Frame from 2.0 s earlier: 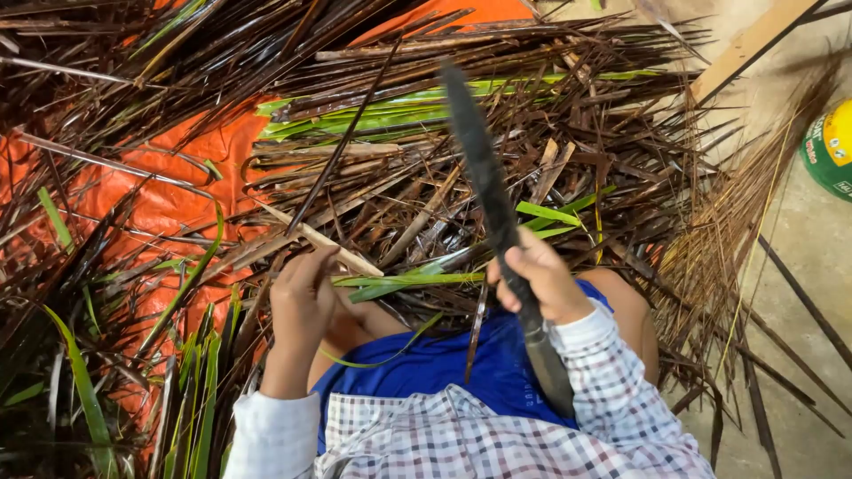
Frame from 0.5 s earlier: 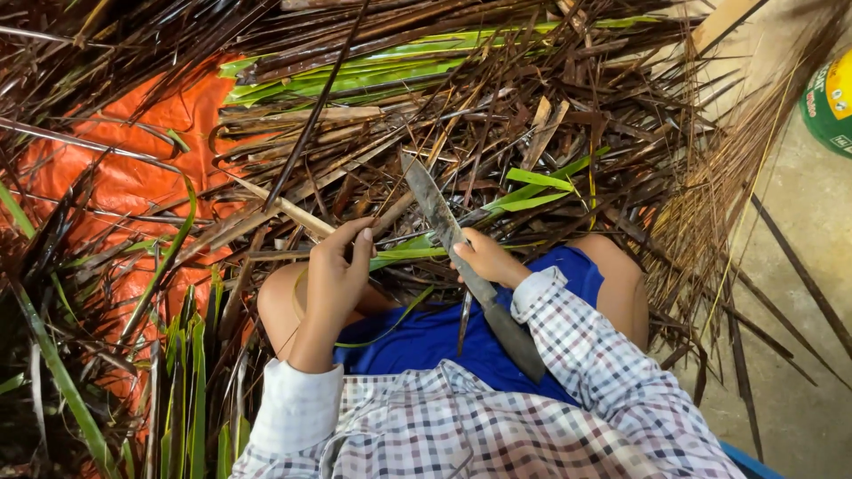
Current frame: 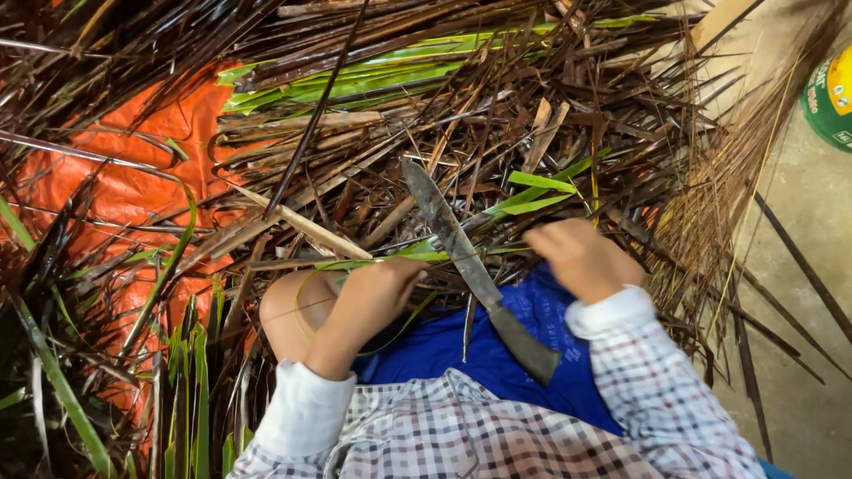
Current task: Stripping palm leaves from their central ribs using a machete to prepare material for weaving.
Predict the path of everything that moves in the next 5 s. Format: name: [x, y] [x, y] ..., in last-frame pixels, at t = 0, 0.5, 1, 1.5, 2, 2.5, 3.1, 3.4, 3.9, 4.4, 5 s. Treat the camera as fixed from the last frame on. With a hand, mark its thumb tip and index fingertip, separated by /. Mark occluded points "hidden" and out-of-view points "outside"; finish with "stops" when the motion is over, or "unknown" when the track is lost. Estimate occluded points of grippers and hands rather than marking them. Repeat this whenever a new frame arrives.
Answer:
machete: [473, 273] [473, 273] [473, 273] [473, 273] [469, 274] [468, 263] [470, 256] [467, 253] [477, 266] [513, 231] [423, 309]
thin yellow palm rib: [486, 253] [738, 240] stops
palm leaflet with yellow central rib: hidden hidden hidden hidden hidden [344, 127] [349, 117] [355, 125] [336, 160] [375, 96] [411, 100]
left hand: [418, 275]/[428, 269] [363, 241]/[360, 238] [355, 216]/[357, 210] [384, 261]/[394, 242] [377, 205]/[376, 194] [260, 157]/[263, 135] [280, 140]/[272, 149] [270, 157]/[268, 136] [283, 161]/[273, 139] [308, 216]/[290, 201] [384, 244]/[405, 235]
right hand: [543, 240]/[529, 236] [777, 325]/[761, 316] [718, 254]/[739, 250] [474, 258]/[478, 237] [454, 250]/[449, 253] [453, 242]/[451, 245] [457, 237]/[448, 242] [459, 239]/[446, 245] [467, 246]/[453, 244] [518, 259]/[493, 242] [452, 332]/[442, 265]

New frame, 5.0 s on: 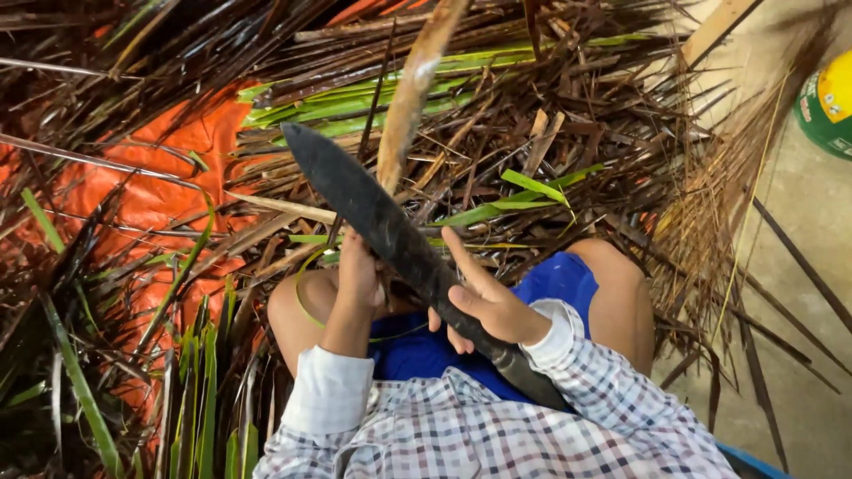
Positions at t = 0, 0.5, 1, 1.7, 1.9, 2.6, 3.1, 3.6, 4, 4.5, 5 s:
machete: [423, 269] [436, 264] [448, 256] [448, 257] [450, 253] [446, 256] [463, 241] [524, 214] [572, 200] [595, 196] [641, 183]
palm leaflet with yellow central rib: [415, 87] [519, 114] [514, 99] [562, 133] [502, 127] [507, 144] [525, 157] [488, 207] [372, 247] [403, 211] [443, 164]
brown and green leaf strip: hidden hidden hidden hidden hidden hidden hidden [431, 250] [424, 265] stops
left hand: [389, 215]/[408, 209] [414, 227]/[431, 220] [426, 226]/[443, 217] [432, 241]/[447, 232] [425, 237]/[440, 227] [436, 246]/[446, 259] [414, 265]/[413, 285] [283, 303]/[289, 316] [111, 307]/[142, 294] unknown
right hand: [450, 289]/[442, 231] [460, 281]/[463, 223] [464, 267]/[442, 249] [463, 264]/[446, 252] [464, 263]/[452, 251] [456, 266]/[458, 223] [470, 248]/[477, 207] [528, 205]/[547, 177] [573, 192]/[599, 170] [601, 190]/[624, 167] [645, 191]/[684, 170]

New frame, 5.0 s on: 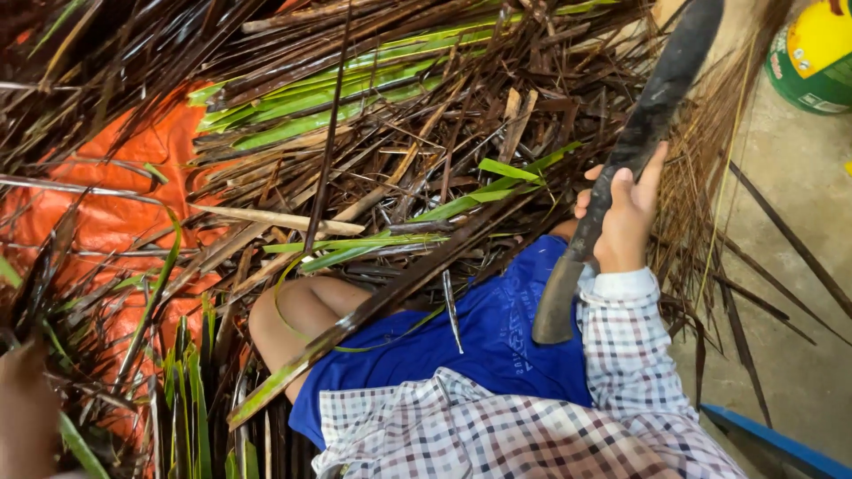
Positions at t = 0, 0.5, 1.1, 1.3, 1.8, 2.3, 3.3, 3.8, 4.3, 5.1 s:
machete: [623, 162] [397, 246] [410, 235] [411, 233] [413, 228] [482, 183] [461, 200] [432, 226] [419, 231] [458, 203]
palm leaflet with yellow central rib: [413, 164] [470, 85] [542, 120] [568, 128] [546, 134] [511, 155] [502, 166] [488, 168] [489, 186] [491, 182]
left hand: [51, 360]/[60, 348] [365, 226]/[376, 206] [405, 245]/[410, 212] [406, 243]/[422, 219] [402, 251]/[417, 247] [371, 271]/[387, 250] [390, 249]/[403, 237] [399, 246]/[412, 238] [401, 252]/[420, 254] [399, 256]/[411, 245]
right hand: [627, 170]/[666, 145] [437, 274]/[430, 212] [447, 267]/[429, 216] [450, 264]/[428, 218] [448, 260]/[436, 205] [497, 211]/[497, 165] [483, 238]/[481, 184] [461, 261]/[454, 204] [455, 268]/[441, 213] [484, 247]/[474, 192]

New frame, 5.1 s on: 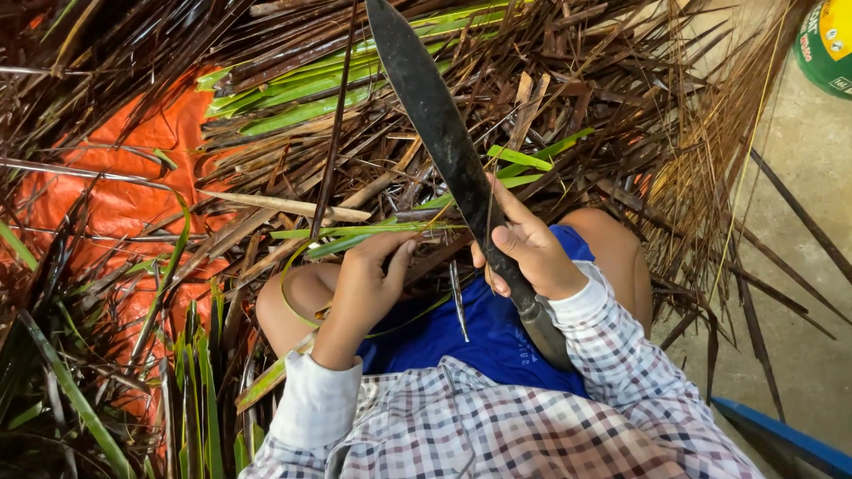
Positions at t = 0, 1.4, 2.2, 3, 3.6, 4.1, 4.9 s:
machete: [469, 186] [477, 184] [455, 194] [461, 192] [461, 186] [483, 175] [516, 163]
palm leaflet with yellow central rib: [503, 165] [501, 158] [538, 147] [539, 131] [537, 139] [516, 161] [472, 195]
left hand: [407, 240]/[420, 230] [409, 253]/[423, 236] [417, 234]/[430, 221] [405, 245]/[423, 258] [393, 274]/[393, 291] [325, 289]/[337, 305] [252, 322]/[263, 341]
right hand: [494, 232]/[486, 176] [499, 225]/[493, 168] [484, 240]/[482, 174] [487, 239]/[480, 176] [491, 241]/[481, 179] [505, 223]/[499, 166] [529, 207]/[533, 147]

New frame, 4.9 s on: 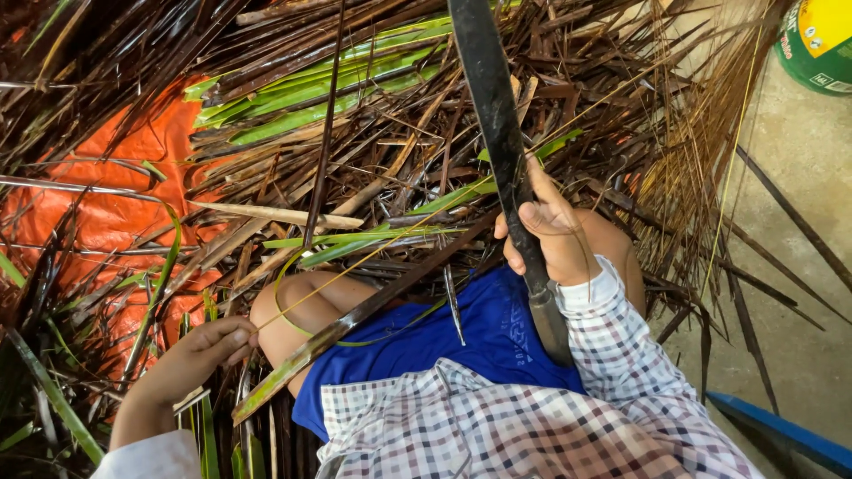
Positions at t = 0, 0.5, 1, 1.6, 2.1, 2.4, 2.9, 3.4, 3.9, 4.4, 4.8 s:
machete: [509, 166] [522, 163] [535, 158] [557, 155] [580, 151] [518, 161] [426, 221] [422, 222] [422, 221] [437, 203] [435, 205]
palm leaflet with yellow central rib: [466, 200] [440, 215] [405, 223] [382, 243] [430, 195] [468, 159] [551, 78] [573, 104] [576, 121] [553, 135] [545, 145]
left hand: [248, 332]/[259, 351] [199, 344]/[216, 357] [143, 361]/[154, 376] [84, 404]/[71, 407] unknown
right hand: [523, 210]/[525, 150] [534, 204]/[540, 145] [545, 202]/[557, 143] [563, 195]/[576, 141] [578, 182]/[607, 131] [530, 213]/[527, 168] [456, 261]/[438, 247] [454, 257]/[433, 201] [458, 259]/[444, 198] [474, 255]/[457, 191] [473, 257]/[455, 193]

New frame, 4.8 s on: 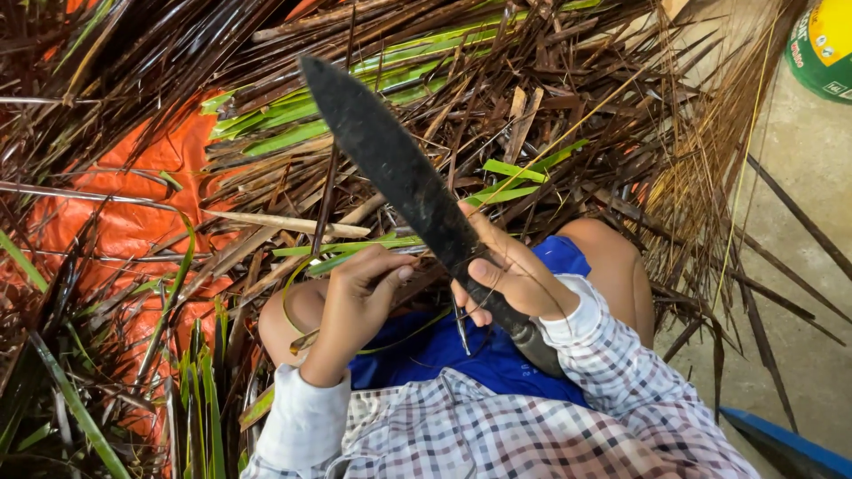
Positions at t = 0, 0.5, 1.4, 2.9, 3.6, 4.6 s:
machete: [433, 216] [442, 205] [459, 187] [456, 199] [461, 195] [498, 179]
palm leaflet with yellow central rib: [539, 157] [525, 173] [504, 190] [451, 236] [416, 256] [422, 260]
left hand: [411, 262]/[419, 258] [384, 279]/[392, 272] [324, 309]/[332, 299] [427, 244]/[438, 228] [417, 258]/[422, 253] [339, 317]/[342, 306]
right hand: [470, 267]/[452, 204] [479, 260]/[463, 197] [490, 245]/[479, 183] [487, 258]/[479, 191] [494, 260]/[484, 193] [524, 239]/[514, 172]

